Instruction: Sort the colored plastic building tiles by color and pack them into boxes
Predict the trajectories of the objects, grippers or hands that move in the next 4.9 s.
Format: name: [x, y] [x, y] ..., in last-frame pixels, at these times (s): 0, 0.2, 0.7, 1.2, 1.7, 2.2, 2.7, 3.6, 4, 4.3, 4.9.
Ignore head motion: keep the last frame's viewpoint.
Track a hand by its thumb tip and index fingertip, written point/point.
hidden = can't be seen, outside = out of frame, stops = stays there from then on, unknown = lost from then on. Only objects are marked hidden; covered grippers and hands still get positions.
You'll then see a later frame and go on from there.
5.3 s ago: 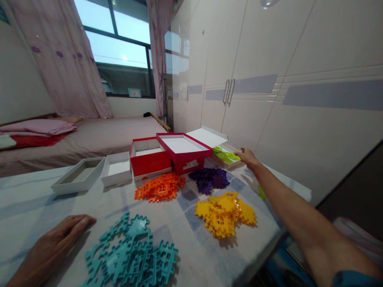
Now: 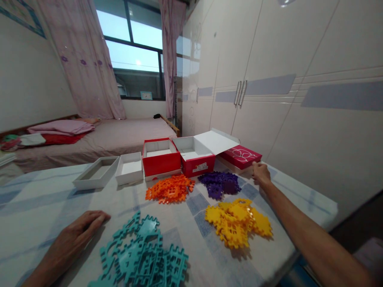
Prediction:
large bunch of purple tiles: [219, 183] [219, 183] [219, 183] [214, 182] [213, 179] [216, 173] [205, 137] [185, 153] stops
small bunch of purple tiles: hidden hidden hidden hidden hidden hidden [229, 183] [231, 181] [231, 181] [232, 181] [206, 140]
right hand: [253, 162]/[252, 166] [248, 173]/[245, 174] [235, 171]/[235, 171] [206, 188]/[207, 172] [211, 182]/[208, 175] [219, 176]/[213, 169] [206, 133]/[206, 129] [226, 191]/[225, 174] [230, 188]/[227, 177] [232, 189]/[230, 176] [203, 134]/[207, 132]

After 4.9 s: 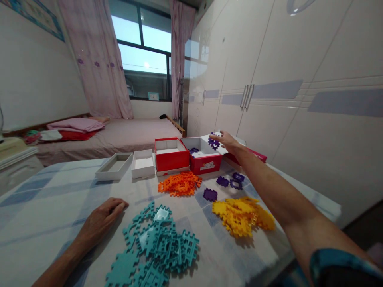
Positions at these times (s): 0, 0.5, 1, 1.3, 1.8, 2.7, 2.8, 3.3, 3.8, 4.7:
few purple tiles: [237, 181] [237, 180] [239, 179] [236, 182] [238, 181] [236, 182] [236, 180] [241, 174] [222, 178] hidden
right hand: [212, 136]/[215, 133] [234, 189]/[232, 175] [237, 186]/[236, 171] [238, 181]/[232, 172] [240, 186]/[237, 175] [235, 182]/[238, 181] [235, 185]/[238, 181] [246, 177]/[244, 175] [222, 182]/[224, 183] [209, 181]/[210, 179]

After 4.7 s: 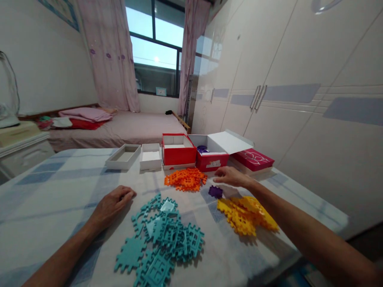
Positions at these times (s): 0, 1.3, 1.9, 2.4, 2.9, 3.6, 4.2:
purple tile: [215, 192] [217, 148] hidden hidden hidden hidden hidden
crimson shoebox with hinged lid: [210, 155] [210, 155] [210, 156] [220, 158] [222, 158] [221, 157] [220, 155]
right hand: [215, 180]/[216, 177] [217, 155]/[220, 144] [213, 163]/[214, 157] [227, 168]/[226, 161] [252, 158]/[254, 154] unknown

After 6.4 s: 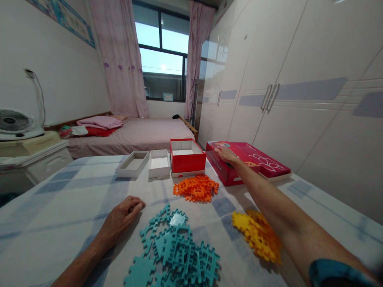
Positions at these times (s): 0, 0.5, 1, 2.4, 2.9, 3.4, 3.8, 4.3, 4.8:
pile of yellow tiles: [257, 234] [257, 234] [257, 234] [261, 230] [241, 223] [238, 221] [234, 223] stops

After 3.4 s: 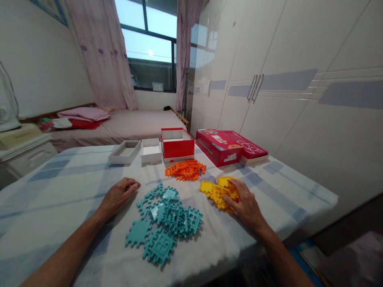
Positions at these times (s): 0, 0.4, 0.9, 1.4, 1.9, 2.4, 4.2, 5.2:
open red box with white interior: [177, 143] [177, 143] [177, 143] [177, 143] [177, 143] [174, 142] [302, 188] [294, 181]
right hand: [225, 196]/[228, 182] [225, 198]/[225, 185] [228, 198]/[224, 186] [229, 196]/[224, 186] [214, 169]/[211, 158] [177, 149]/[177, 143] [331, 219]/[324, 218] unknown

